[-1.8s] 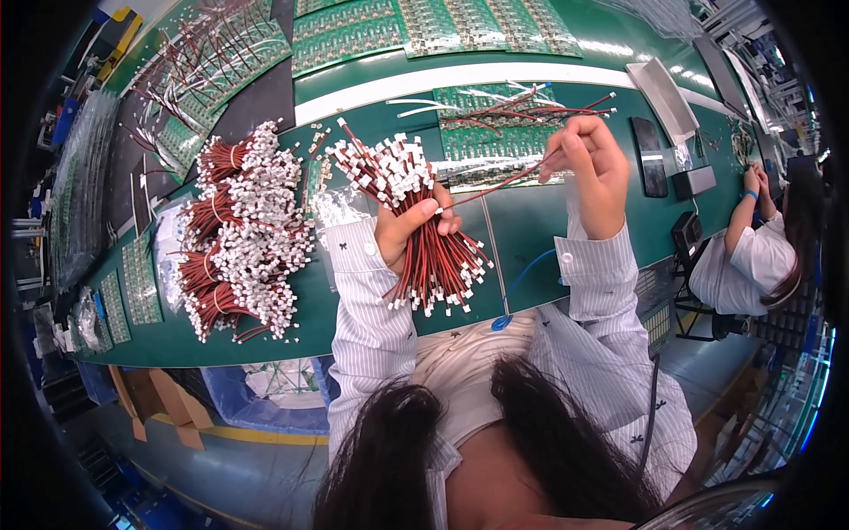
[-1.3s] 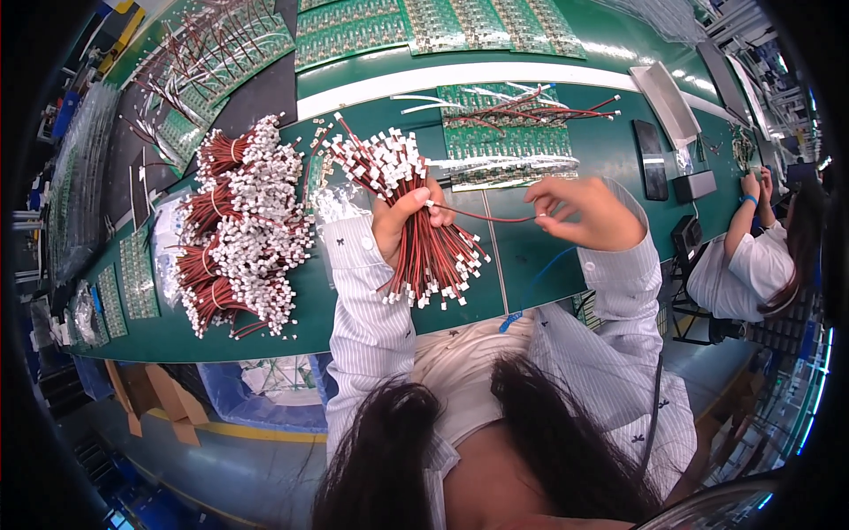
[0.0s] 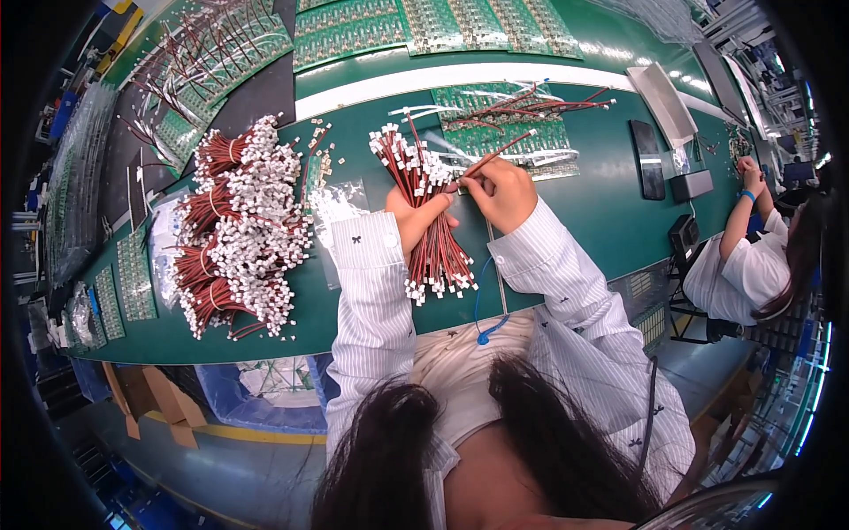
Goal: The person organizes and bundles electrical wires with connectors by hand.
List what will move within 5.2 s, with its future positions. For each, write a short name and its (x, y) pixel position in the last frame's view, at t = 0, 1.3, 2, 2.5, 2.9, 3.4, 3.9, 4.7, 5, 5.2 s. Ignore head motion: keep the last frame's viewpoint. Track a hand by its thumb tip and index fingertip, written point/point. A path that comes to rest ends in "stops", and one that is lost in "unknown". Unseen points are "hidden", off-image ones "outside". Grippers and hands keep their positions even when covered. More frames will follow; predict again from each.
bundle of red-black wires with white connectors: (423, 212) (423, 211) (417, 214) (382, 211) (426, 232) (428, 234) (431, 234) (403, 215) (396, 212) (394, 212)
red-black wire with white connectors: (491, 156) (480, 188) (454, 134) stops
red-black wire with white connectors: hidden hidden hidden hidden hidden hidden hidden (476, 297) (478, 272) (482, 267)
left hand: (447, 196)/(448, 184) (442, 190)/(441, 179) (436, 191)/(438, 184) (390, 183)/(402, 172) (438, 223)/(453, 201) (455, 226)/(461, 210) (450, 228)/(465, 222) (411, 185)/(418, 171) (395, 182)/(401, 165) (392, 180)/(396, 163)
right hand: (470, 182)/(473, 179) (478, 197)/(476, 188) (583, 172)/(581, 166) (565, 159)/(560, 149) (463, 210)/(455, 187) (472, 208)/(469, 192) (464, 207)/(466, 210) (520, 311)/(517, 306) (515, 261)/(518, 250) (516, 262)/(517, 256)

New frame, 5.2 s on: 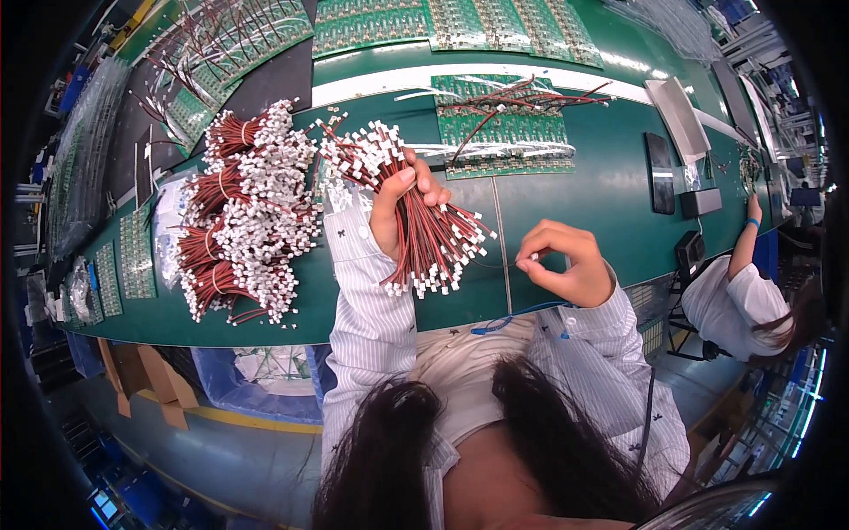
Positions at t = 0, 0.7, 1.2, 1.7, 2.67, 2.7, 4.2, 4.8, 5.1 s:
bundle of red-black wires with white connectors: (407, 205) (410, 200) (413, 204) (415, 205) (450, 226) (452, 226) (431, 212) (424, 212) (410, 199)
red-black wire with white connectors: (491, 266) (515, 160) (504, 138) stops
red-black wire with white connectors: hidden hidden hidden hidden hidden hidden (516, 187) (470, 221) (549, 170)
left hand: (408, 173)/(413, 156) (405, 168)/(412, 155) (416, 172)/(421, 158) (421, 174)/(426, 160) (485, 224)/(483, 201) (491, 229)/(488, 204) (450, 196)/(450, 180) (440, 188)/(438, 181) (409, 168)/(416, 158)
right hand: (525, 265)/(527, 258) (486, 183)/(491, 180) (474, 164)/(481, 163) (473, 165)/(480, 164) (489, 176)/(493, 168) (487, 174)/(491, 165) (570, 187)/(567, 185) (512, 244)/(510, 239) (510, 213)/(509, 210)

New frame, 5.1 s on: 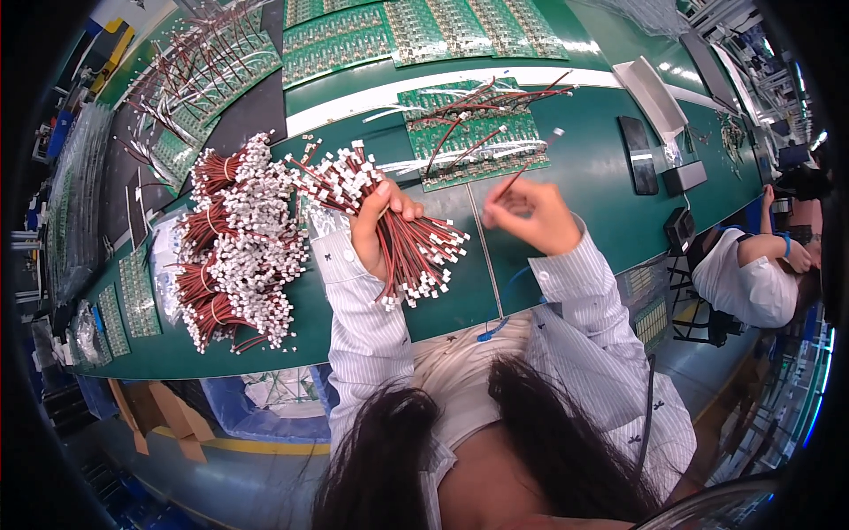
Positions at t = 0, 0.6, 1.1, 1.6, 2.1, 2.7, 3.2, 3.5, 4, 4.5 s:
bundle of red-black wires with white connectors: (387, 216) (395, 221) (407, 232) (430, 237) (431, 239) (429, 237) (420, 233) (419, 228) (412, 224) (404, 219)
red-black wire with white connectors: (521, 170) (501, 155) (494, 155) hidden hidden hidden hidden hidden hidden hidden
red-black wire with white connectors: hidden hidden hidden hidden hidden (456, 199) (502, 168) (499, 178) (486, 178) (477, 196)
left hand: (383, 187)/(388, 176) (400, 188)/(401, 188) (417, 208)/(423, 192) (460, 228)/(459, 205) (457, 230)/(455, 211) (450, 222)/(451, 214) (431, 209)/(440, 207) (426, 199)/(438, 203) (423, 202)/(425, 205) (412, 191)/(419, 194)
right hand: (488, 217)/(487, 214) (464, 175)/(469, 171) (459, 176)/(463, 173) (462, 208)/(467, 196) (462, 214)/(464, 200) (491, 180)/(486, 174) (566, 149)/(545, 143) (558, 167)/(538, 162) (534, 172)/(517, 165) (530, 201)/(516, 191)

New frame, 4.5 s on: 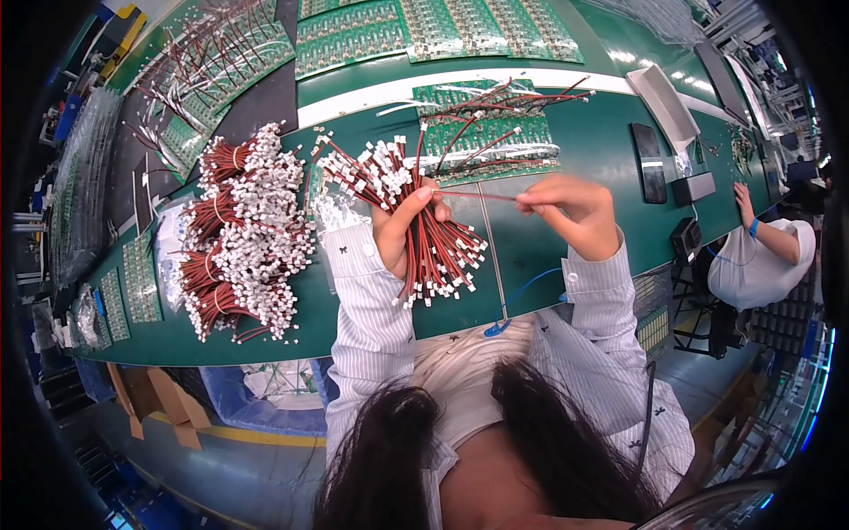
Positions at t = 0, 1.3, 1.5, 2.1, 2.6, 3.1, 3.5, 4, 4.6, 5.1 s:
bundle of red-black wires with white connectors: (413, 216) (412, 216) (412, 216) (414, 217) (423, 226) (430, 232) (425, 224) (422, 221) stops
red-black wire with white connectors: (488, 196) (520, 139) (520, 136) (518, 148) stops
red-black wire with white connectors: hidden hidden hidden hidden hidden (512, 148) (515, 178) (501, 201) (475, 222) (540, 142)
left hand: (422, 188)/(428, 192) (423, 189)/(422, 174) (422, 188)/(427, 182) (423, 187)/(426, 183) (431, 197)/(438, 206) (451, 215)/(454, 211) (438, 200)/(443, 191) (438, 197)/(444, 198) (436, 194)/(436, 188) (424, 186)/(430, 181)
right hand: (540, 204)/(527, 193) (494, 167)/(495, 162) (493, 166)/(496, 163) (488, 173)/(492, 166) (499, 195)/(502, 189) (582, 122)/(566, 122) (579, 163)/(562, 161) (561, 187)/(547, 187) (518, 238)/(518, 232) (513, 166)/(516, 160)

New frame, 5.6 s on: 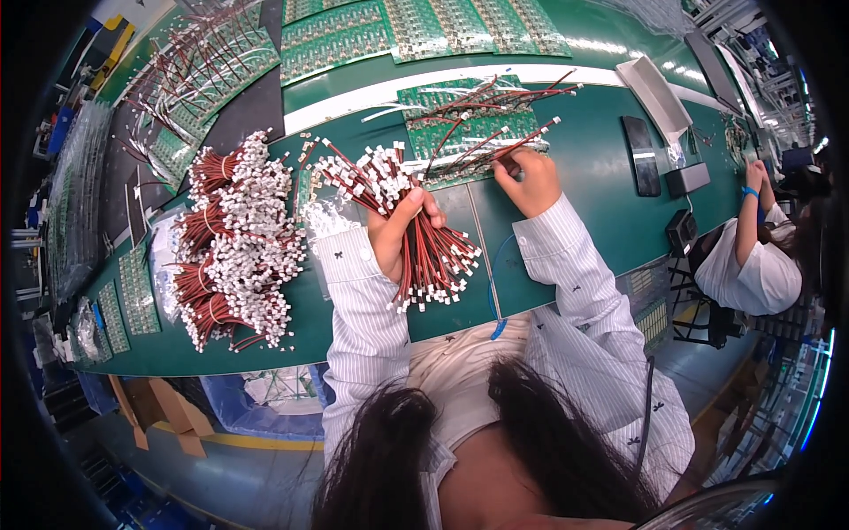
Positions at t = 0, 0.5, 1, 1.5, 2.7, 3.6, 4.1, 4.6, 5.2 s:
bundle of red-black wires with white connectors: (407, 221) (411, 230) (426, 237) (419, 234) (393, 219) (401, 221) stops
red-black wire with white connectors: hidden hidden hidden (458, 183) (463, 262) (456, 226) (559, 151) (545, 155) (545, 147)
left hand: (415, 190)/(420, 189) (412, 202)/(426, 205) (431, 213)/(451, 210) (424, 204)/(440, 194) (399, 187)/(404, 180) (400, 189)/(405, 194) (406, 187)/(412, 185) (406, 188)/(412, 185) (409, 190)/(412, 194)
right hand: (498, 167)/(503, 164) (494, 169)/(497, 163) (458, 215)/(458, 196) (520, 181)/(525, 171) (513, 279)/(503, 273) (508, 256)/(509, 250) (525, 165)/(525, 159) (516, 161)/(514, 158) (514, 166)/(514, 161)

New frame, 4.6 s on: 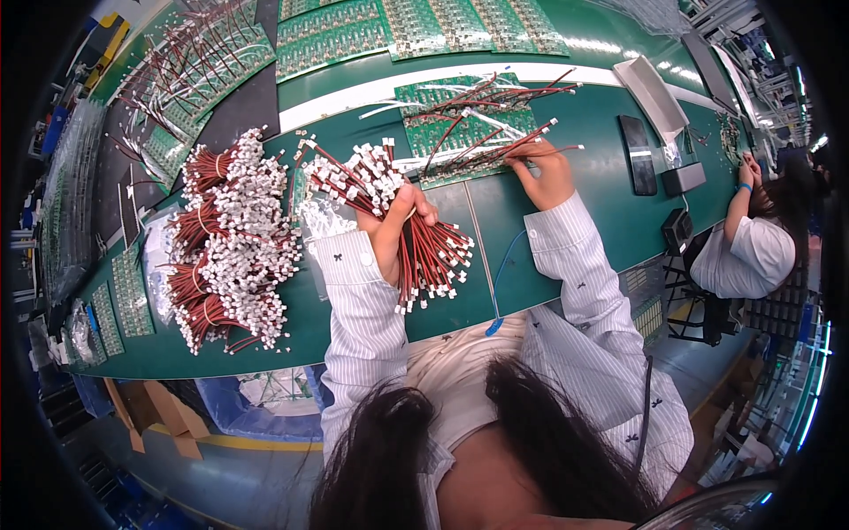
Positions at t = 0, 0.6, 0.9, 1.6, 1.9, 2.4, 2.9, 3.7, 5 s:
bundle of red-black wires with white connectors: (402, 219) (403, 221) (405, 221) (422, 230) (425, 233) (424, 233) (423, 231) (414, 229) (398, 224)
red-black wire with white connectors: hidden hidden hidden hidden hidden hidden (453, 189) (499, 164) (463, 216)
left hand: (405, 186)/(411, 183) (408, 188)/(410, 192) (401, 190)/(417, 183) (413, 206)/(440, 193) (439, 208)/(449, 200) (433, 204)/(444, 209) (432, 202)/(444, 205) (418, 198)/(434, 186) (403, 189)/(413, 173)
right hand: (513, 160)/(512, 156) (511, 165)/(512, 159) (511, 163)/(511, 158) (455, 199)/(444, 177) (460, 188)/(453, 170) (457, 194)/(445, 181) (489, 159)/(488, 147) (574, 150)/(580, 134) (518, 227)/(520, 225)

